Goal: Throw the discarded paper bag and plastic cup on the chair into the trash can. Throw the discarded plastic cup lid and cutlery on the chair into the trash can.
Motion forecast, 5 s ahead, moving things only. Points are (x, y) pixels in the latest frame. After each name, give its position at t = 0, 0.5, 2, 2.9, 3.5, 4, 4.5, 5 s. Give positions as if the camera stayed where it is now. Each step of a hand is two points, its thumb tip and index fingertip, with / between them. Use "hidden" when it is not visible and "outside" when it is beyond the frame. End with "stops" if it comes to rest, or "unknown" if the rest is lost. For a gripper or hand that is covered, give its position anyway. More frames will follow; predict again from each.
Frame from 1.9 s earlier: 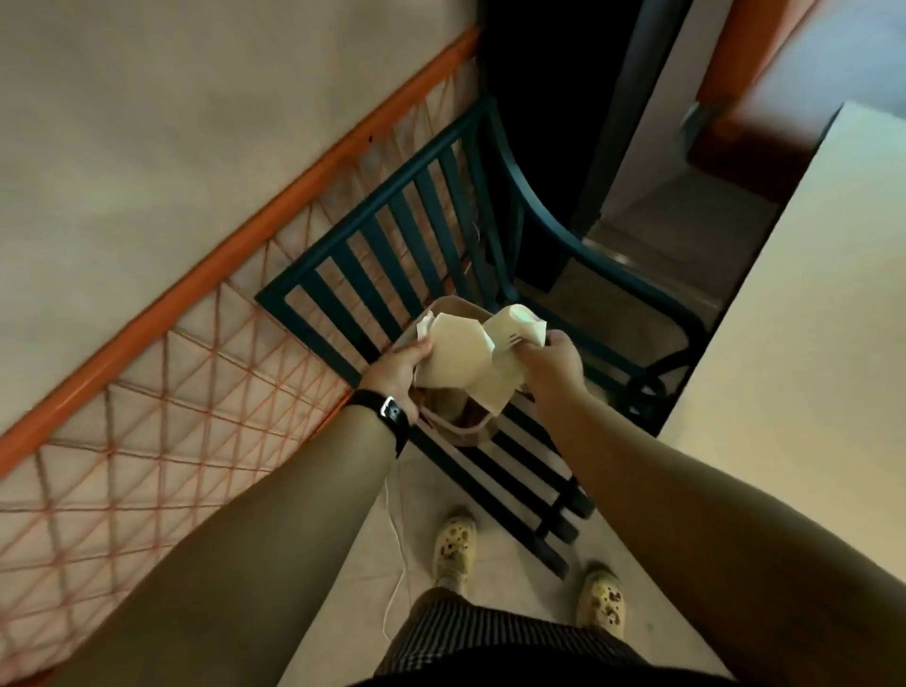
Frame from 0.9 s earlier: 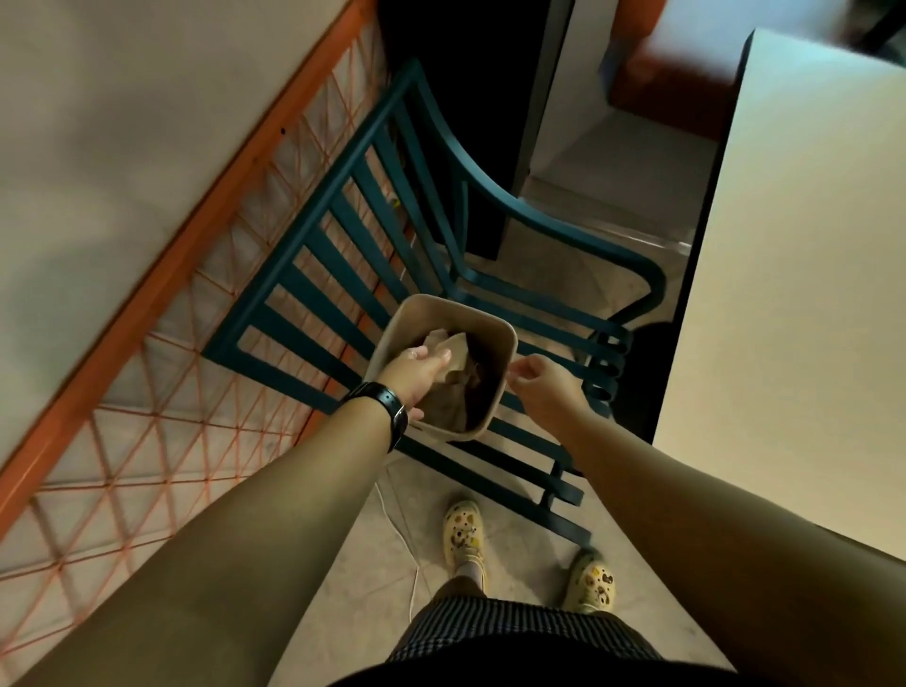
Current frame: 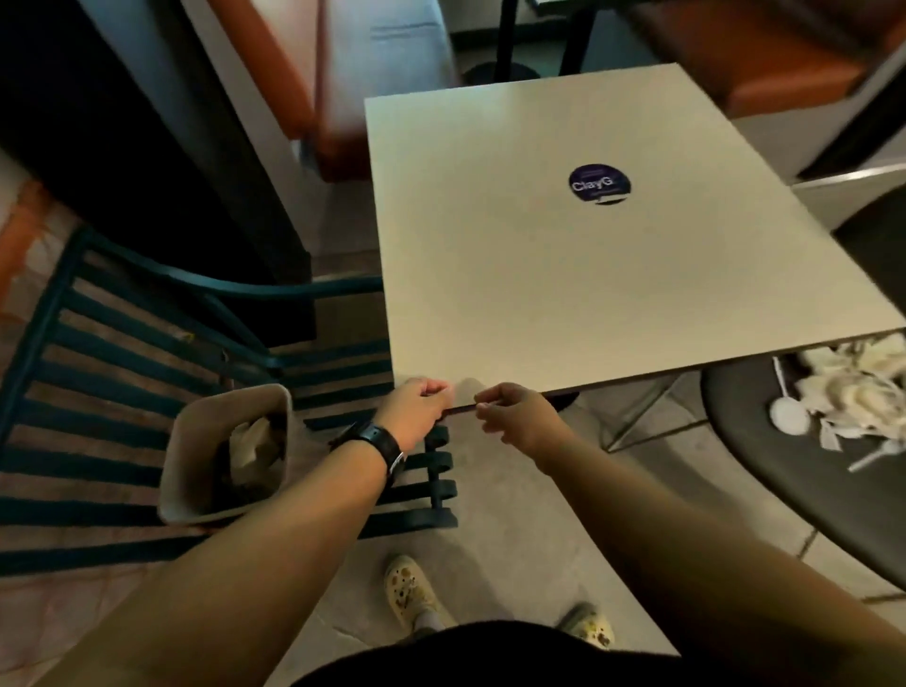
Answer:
stack of white plastic lids: hidden outside outside outside outside (879, 415) (891, 436) (869, 432)
translucent plastic lid: hidden outside outside outside outside outside (876, 440) (854, 436)
left hand: (453, 387)/(454, 388) (749, 434)/(740, 436) outside outside outside (881, 404)/(877, 392) (897, 424)/(893, 413) (873, 418)/(869, 410)
right hand: (477, 404)/(474, 400) (781, 459)/(771, 452) outside outside outside outside outside outside

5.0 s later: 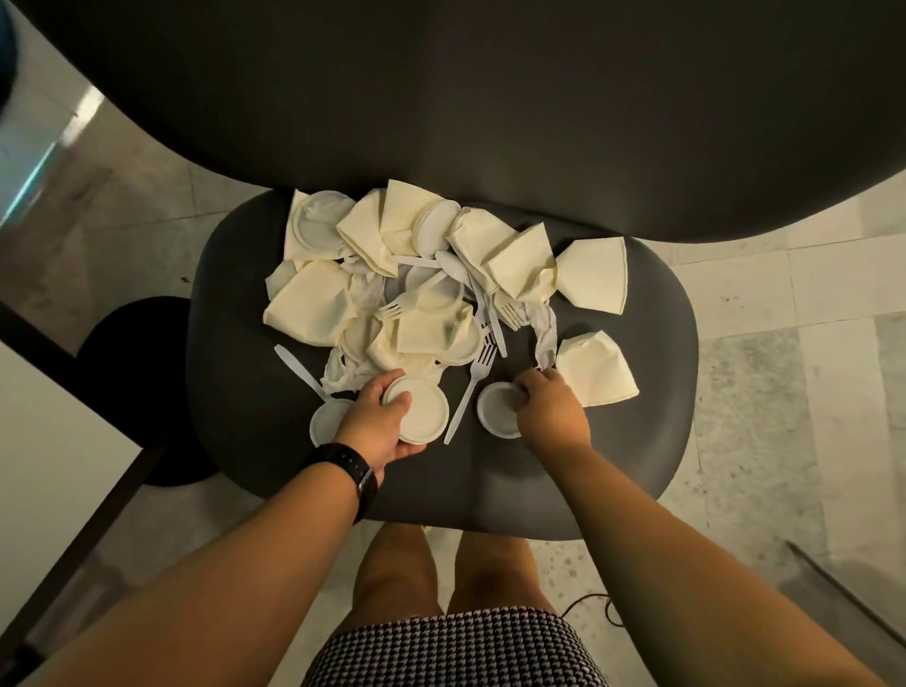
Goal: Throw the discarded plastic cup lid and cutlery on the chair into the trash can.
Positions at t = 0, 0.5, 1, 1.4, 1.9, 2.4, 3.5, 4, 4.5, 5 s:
stack of white plastic lids: (416, 409) (439, 395) (413, 400) (414, 398) (412, 404) (406, 410) (338, 420) (309, 503) (306, 577) (226, 612)
white plastic lid: (501, 409) (441, 394) hidden hidden hidden hidden hidden hidden hidden hidden
bunch of white plastic cutlery: (504, 314) (504, 314) (471, 292) (478, 293) (490, 301) (480, 300) (473, 387) (467, 396) (493, 410) (396, 492)
left hand: (408, 390)/(406, 369) (445, 382)/(435, 358) (417, 387)/(408, 364) (418, 385)/(408, 363) (417, 391)/(408, 368) (412, 398)/(404, 375) (349, 397)/(344, 368) (309, 473)/(294, 441) (303, 537)/(284, 505) (222, 574)/(200, 533)
right hand: (517, 395)/(519, 375) (464, 370)/(465, 361) (471, 314)/(498, 270) (480, 301)/(503, 251) (496, 329)/(526, 277) (473, 301)/(511, 304) (454, 365)/(456, 386) (436, 365)/(440, 380) (472, 394)/(474, 389) (358, 479)/(360, 414)

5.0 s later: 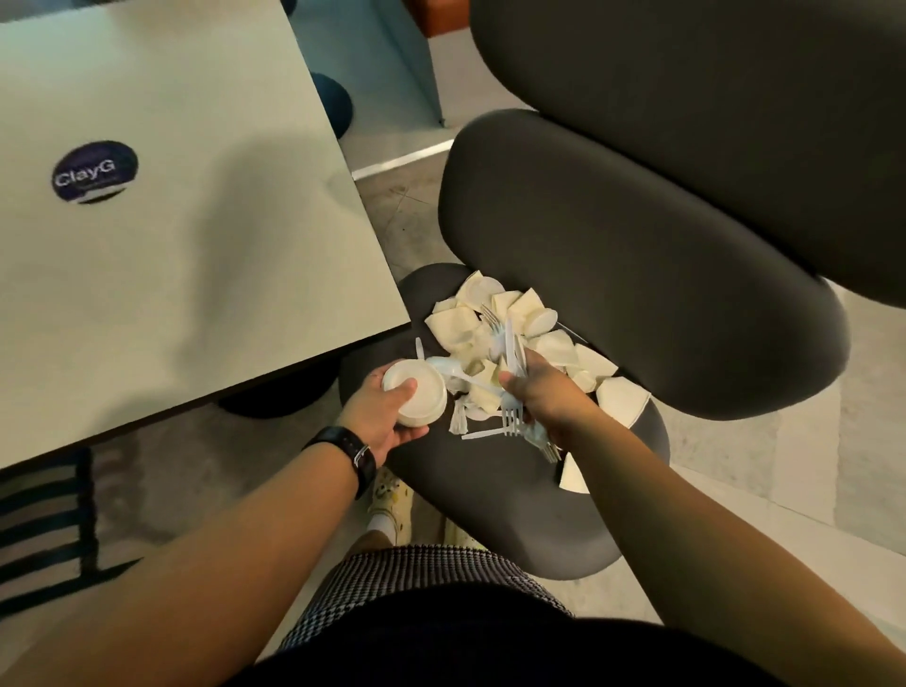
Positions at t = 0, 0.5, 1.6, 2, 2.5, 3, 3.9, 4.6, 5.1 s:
stack of white plastic lids: (415, 392) (134, 459) outside outside outside outside hidden hidden hidden
bunch of white plastic cutlery: (512, 380) (274, 380) outside outside outside stops
left hand: (414, 382)/(405, 366) (123, 451)/(117, 437) outside outside outside outside outside outside (170, 475)/(185, 469)
right hand: (500, 368)/(503, 353) (209, 390)/(217, 381) outside outside outside outside outside outside (218, 513)/(227, 511)

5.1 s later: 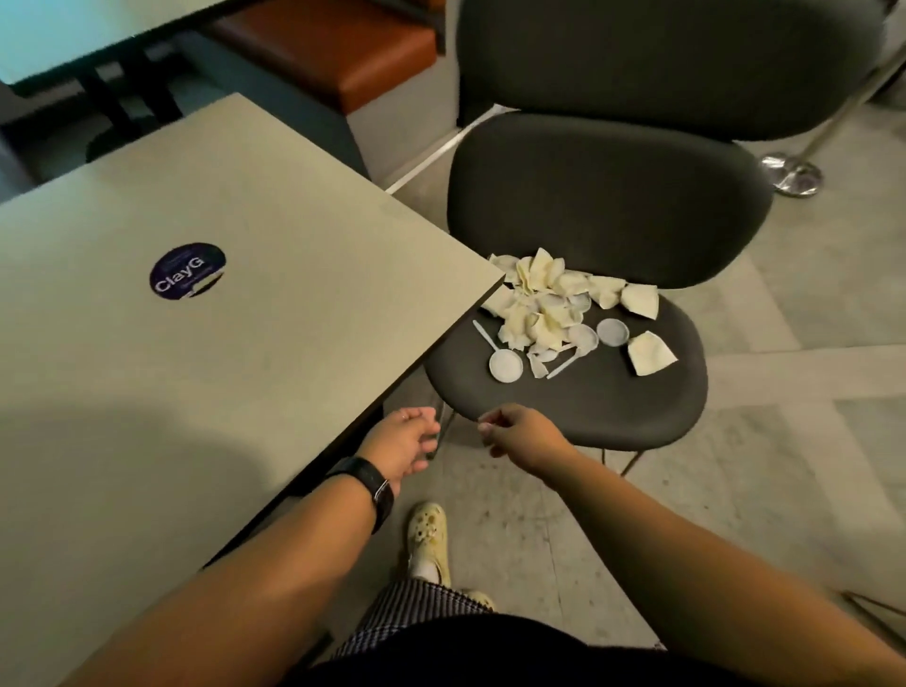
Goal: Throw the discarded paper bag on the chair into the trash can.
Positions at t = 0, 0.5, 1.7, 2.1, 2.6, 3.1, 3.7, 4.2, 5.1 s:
flattened paper cup: hidden (551, 301) (547, 320) (538, 331) (541, 320) (493, 319) (223, 522) outside outside
flattened paper cup: hidden (566, 284) (564, 309) (567, 321) (586, 306) (525, 298) (287, 459) (68, 598) outside
left hand: (431, 419)/(437, 412) (498, 347)/(504, 348) (555, 330)/(536, 342) (544, 332)/(523, 347) (537, 328)/(523, 333) (489, 331)/(479, 331) (227, 533)/(217, 532) outside outside
right hand: (480, 429)/(480, 431) (552, 366)/(551, 371) (562, 310)/(578, 308) (577, 321)/(578, 323) (592, 304)/(598, 310) (528, 283)/(534, 288) (286, 434)/(298, 428) (24, 582)/(66, 562) outside

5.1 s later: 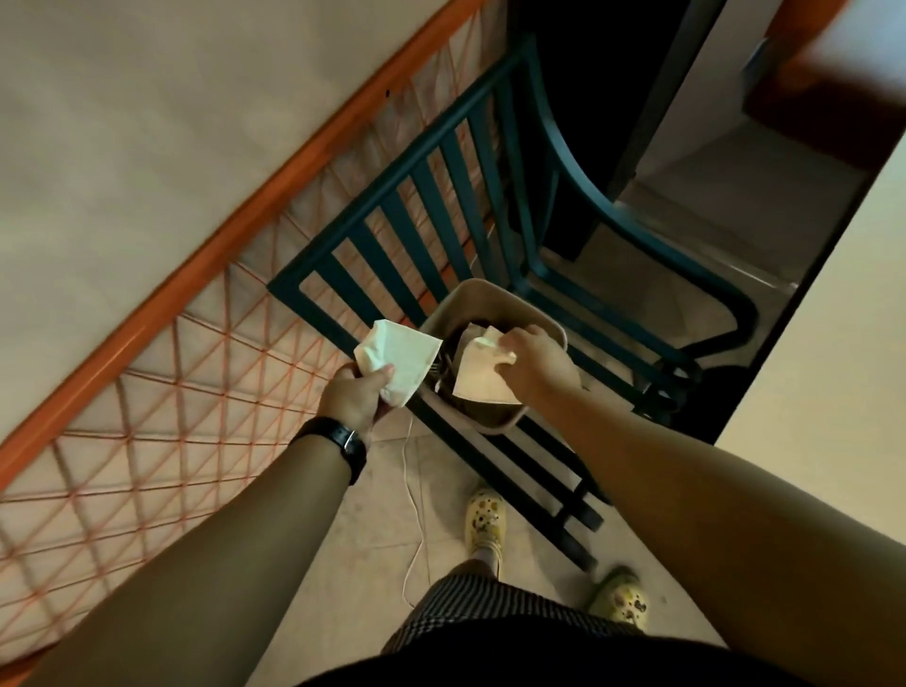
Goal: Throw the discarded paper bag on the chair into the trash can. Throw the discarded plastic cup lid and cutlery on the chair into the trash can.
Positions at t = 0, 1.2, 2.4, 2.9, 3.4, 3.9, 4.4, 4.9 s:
flattened paper cup: (398, 361) (500, 364) hidden hidden hidden hidden hidden hidden
left hand: (394, 367)/(382, 362) (568, 396)/(570, 385) outside outside outside outside outside outside
right hand: (496, 362)/(501, 341) (609, 421)/(606, 415) outside outside outside outside outside outside

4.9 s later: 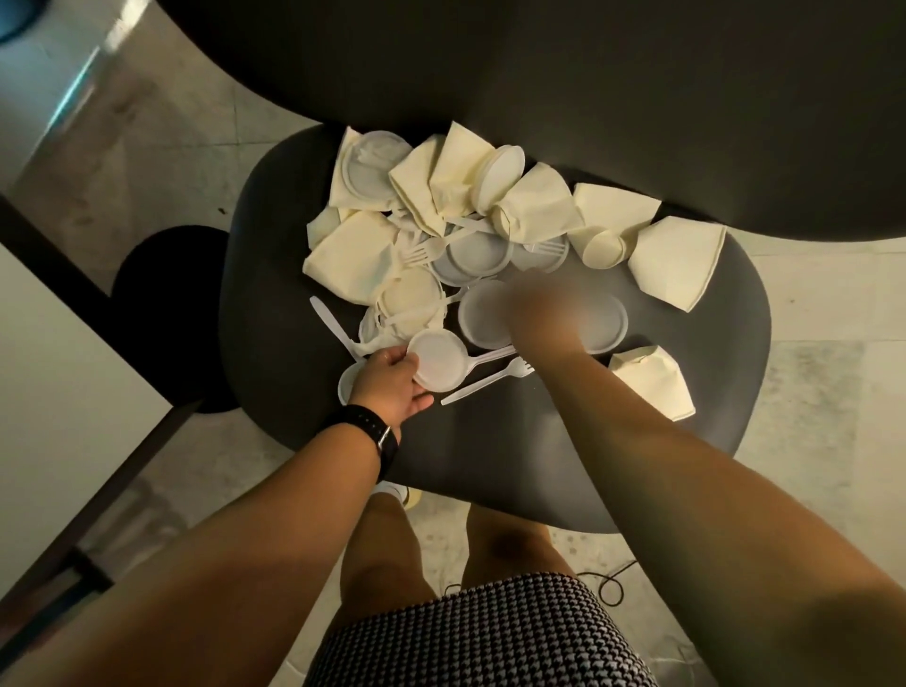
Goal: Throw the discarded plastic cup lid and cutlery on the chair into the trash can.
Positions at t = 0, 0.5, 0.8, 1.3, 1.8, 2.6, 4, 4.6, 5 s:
stack of white plastic lids: (437, 360) (479, 358) (462, 365) (440, 386) (409, 408) (335, 434) (359, 425) (364, 428) (355, 428)
white plastic lid: (487, 314) (479, 355) (461, 363) (440, 383) (411, 405) hidden hidden hidden hidden
white plastic lid: (599, 322) (599, 322) (586, 322) (579, 341) (570, 357) (336, 429) hidden hidden hidden
white plastic lid: (358, 384) (358, 384) (358, 384) (358, 384) (358, 384) (368, 385) (361, 421) (366, 424) (357, 425)
white plastic spoon: (487, 357) (487, 357) (487, 357) (487, 357) (487, 357) (487, 357) (485, 383) (440, 292) (465, 307)
white plastic fork: (486, 382) (486, 382) (486, 382) (486, 382) (486, 382) (486, 382) (485, 386) (442, 306) (462, 326)
white plastic fork: (439, 305) (439, 305) (439, 305) (439, 305) (439, 305) (439, 305) (439, 305) (444, 301) (463, 323)
left hand: (414, 355)/(413, 344) (470, 351)/(463, 342) (454, 357)/(448, 346) (429, 381)/(425, 359) (398, 407)/(396, 381) (327, 423)/(316, 402) (357, 412)/(347, 395) (363, 414)/(351, 398) (351, 415)/(339, 399)
right hand: (494, 297)/(507, 294) (496, 330)/(516, 310) (579, 350)/(589, 287) (590, 320)/(599, 294) (581, 344)/(595, 317) (352, 402)/(392, 359) (490, 385)/(494, 353) (454, 308)/(453, 282) (476, 332)/(484, 312)

